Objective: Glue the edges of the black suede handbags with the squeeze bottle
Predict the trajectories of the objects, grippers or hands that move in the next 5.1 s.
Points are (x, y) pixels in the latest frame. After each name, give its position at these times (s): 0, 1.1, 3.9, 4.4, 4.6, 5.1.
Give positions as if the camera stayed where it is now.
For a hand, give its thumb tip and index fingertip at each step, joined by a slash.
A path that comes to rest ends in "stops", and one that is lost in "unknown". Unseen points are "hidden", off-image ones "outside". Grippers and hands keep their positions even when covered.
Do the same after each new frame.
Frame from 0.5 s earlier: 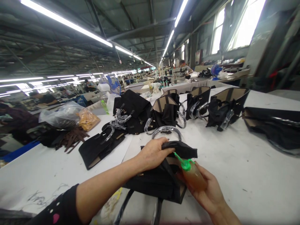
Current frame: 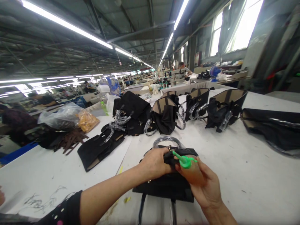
black suede handbag: (164, 177) (160, 178) (168, 186) stops
glue squeeze bottle with green nozzle: (192, 171) (211, 188) (243, 191) (243, 197) (244, 202) outside
left hand: (177, 171)/(170, 164) (174, 163)/(171, 150) (194, 162)/(193, 161) (195, 162)/(192, 160) unknown
right hand: (197, 158)/(189, 157) (219, 176)/(207, 170) (239, 191)/(238, 183) (242, 203)/(238, 192) (243, 205)/(239, 193) outside/(243, 212)

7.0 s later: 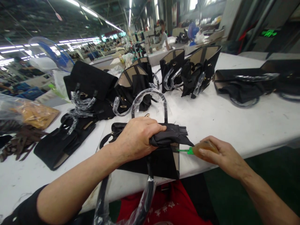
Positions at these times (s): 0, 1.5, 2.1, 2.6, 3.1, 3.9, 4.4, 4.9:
black suede handbag: (150, 153) (148, 157) (151, 159) (149, 165) (147, 176) (145, 187) stops
glue squeeze bottle with green nozzle: (204, 149) (207, 167) (207, 171) (210, 184) (209, 184) (211, 192) (210, 188) (207, 198)
left hand: (159, 135)/(163, 133) (158, 148)/(163, 144) (153, 160)/(158, 149) (149, 165)/(156, 153) (143, 175)/(153, 162) (133, 203)/(144, 186) (123, 202)/(141, 189) unknown
right hand: (200, 148)/(200, 147) (207, 168)/(204, 160) (206, 173)/(203, 163) (208, 184)/(204, 174) (208, 188)/(204, 178) (208, 189)/(205, 182) (208, 190)/(205, 180) (205, 193)/(200, 186)

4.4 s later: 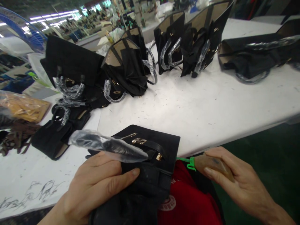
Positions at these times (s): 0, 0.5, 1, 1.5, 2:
black suede handbag: (143, 172) (143, 171) (143, 171) (140, 175) (137, 180)
glue squeeze bottle with green nozzle: (211, 167) (208, 176) (213, 170) (211, 178) (215, 193)
right hand: (208, 169)/(206, 160) (206, 172)/(201, 166) (210, 169)/(208, 161) (209, 179)/(204, 169) (210, 193)/(205, 179)

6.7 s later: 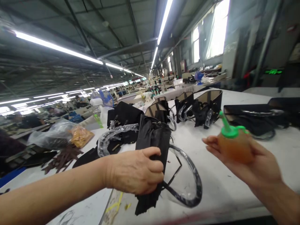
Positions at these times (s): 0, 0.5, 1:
black suede handbag: (152, 153) (167, 152) (170, 151)
glue squeeze bottle with green nozzle: (234, 145) (191, 124) (182, 122)
left hand: (157, 183)/(147, 183) (156, 185)/(150, 185) (158, 154)/(162, 142)
right hand: (240, 132)/(221, 135) (188, 112)/(184, 120) (185, 113)/(179, 114)

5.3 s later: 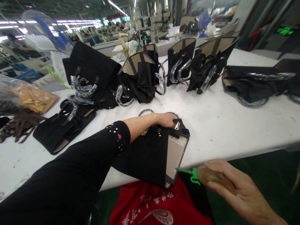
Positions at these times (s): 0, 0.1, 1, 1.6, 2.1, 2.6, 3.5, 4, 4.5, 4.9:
black suede handbag: (150, 153) (150, 152) (144, 138) (146, 138) (147, 142) (147, 148) (145, 159) (144, 162) (143, 166) (144, 167)
glue squeeze bottle with green nozzle: (212, 178) (211, 185) (206, 147) (206, 142) (205, 145) (205, 160) (203, 162) (200, 169) stops
right hand: (211, 179)/(207, 169) (210, 183)/(205, 172) (203, 149)/(201, 143) (201, 145)/(201, 140) (201, 144)/(200, 144) (201, 158)/(200, 155) (202, 164)/(201, 159) (200, 167)/(198, 162) (198, 169)/(196, 164) (199, 175)/(197, 166)

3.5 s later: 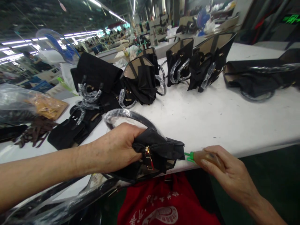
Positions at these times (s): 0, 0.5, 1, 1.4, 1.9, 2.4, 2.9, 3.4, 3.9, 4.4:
black suede handbag: (148, 156) (147, 158) (146, 163) (147, 163) (147, 164) (148, 164) (149, 167) stops
glue squeeze bottle with green nozzle: (206, 159) (203, 167) (204, 169) (205, 168) (205, 171) (209, 170) (203, 174) (210, 172) (204, 171) (204, 171)
left hand: (148, 158)/(161, 153) (148, 158)/(159, 156) (146, 171)/(152, 174) (146, 167)/(153, 167) (147, 166)/(151, 168) (145, 164)/(152, 168) (141, 169)/(151, 174) (140, 170)/(153, 172) (138, 174)/(147, 180) (138, 173)/(146, 179)
right hand: (205, 161)/(204, 156) (203, 164)/(201, 160) (201, 166)/(199, 161) (203, 173)/(200, 163) (203, 171)/(201, 163) (207, 168)/(206, 162) (204, 174)/(203, 169) (206, 170)/(204, 165) (204, 170)/(202, 167) (203, 168)/(201, 165)

